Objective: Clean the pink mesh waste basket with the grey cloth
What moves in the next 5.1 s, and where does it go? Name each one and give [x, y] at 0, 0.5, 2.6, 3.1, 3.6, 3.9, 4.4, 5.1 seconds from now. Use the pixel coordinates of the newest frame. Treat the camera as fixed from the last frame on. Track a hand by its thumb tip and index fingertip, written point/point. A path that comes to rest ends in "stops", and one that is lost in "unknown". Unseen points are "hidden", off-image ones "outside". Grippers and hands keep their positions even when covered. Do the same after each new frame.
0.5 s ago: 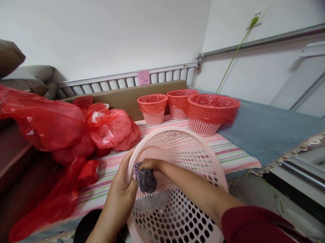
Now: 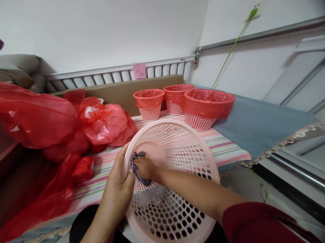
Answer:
grey cloth: [138, 168] [138, 169] hidden hidden [150, 156] [161, 167] [154, 170] [143, 175]
left hand: [134, 168]/[132, 142] [129, 171]/[128, 144] [132, 173]/[132, 143] [132, 176]/[133, 145] [135, 175]/[138, 145] [134, 177]/[136, 145] [132, 176]/[134, 146] [127, 174]/[127, 148]
right hand: [137, 168]/[136, 165] [137, 174]/[138, 174] unknown

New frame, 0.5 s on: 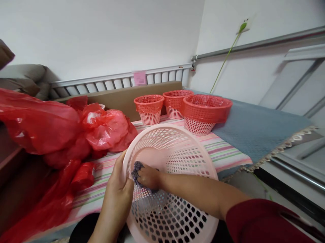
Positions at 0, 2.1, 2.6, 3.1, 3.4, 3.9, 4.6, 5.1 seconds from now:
pink mesh waste basket: [169, 182] [170, 180] [172, 181] [174, 182] [175, 183] [172, 183] [167, 183] [150, 181]
grey cloth: [139, 174] hidden hidden [151, 161] [162, 172] [155, 176] [144, 180] [153, 171]
left hand: [132, 175]/[130, 149] [134, 178]/[133, 148] [134, 180]/[135, 150] [137, 180]/[140, 149] [136, 182]/[138, 150] [134, 180]/[136, 151] [129, 178]/[129, 153] [106, 190]/[104, 165]

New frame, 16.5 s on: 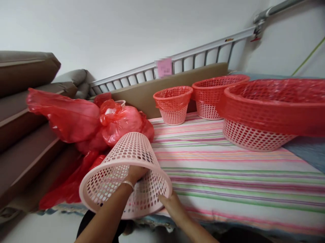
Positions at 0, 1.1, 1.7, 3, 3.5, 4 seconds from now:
pink mesh waste basket: [127, 175] [127, 180] [125, 184] [130, 181] [131, 178] [133, 178]
grey cloth: hidden hidden [156, 204] [158, 201] [155, 193] [152, 186]
left hand: [148, 165]/[146, 160] [143, 160]/[142, 156] [146, 212]/[153, 201] [151, 207]/[157, 195] [141, 161]/[138, 156] [150, 197]/[151, 184]
right hand: [159, 196]/[155, 187] [161, 188]/[158, 182] [160, 186]/[157, 182] [163, 183]/[160, 183] [164, 182]/[161, 170] [166, 182]/[163, 171]

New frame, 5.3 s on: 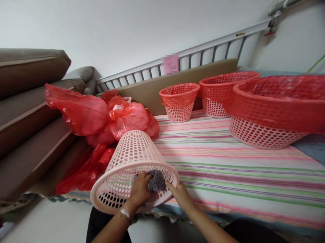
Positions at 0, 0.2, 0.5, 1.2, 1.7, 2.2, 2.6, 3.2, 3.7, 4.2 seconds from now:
pink mesh waste basket: [135, 171] [136, 173] [141, 169] [144, 168] [168, 161] [169, 159] [167, 158] [167, 155] [157, 157] [160, 155]
grey cloth: [155, 181] [161, 194] [161, 188] [163, 175] [170, 176] [160, 172] [161, 156] [152, 165] [145, 173] [159, 149]
left hand: [154, 191]/[153, 181] [158, 201]/[159, 191] unknown
right hand: [165, 181]/[163, 180] [165, 180]/[164, 180] [174, 175]/[171, 172] [176, 174]/[174, 170] [187, 182]/[190, 176] [164, 193]/[159, 179] [169, 159]/[166, 150] unknown

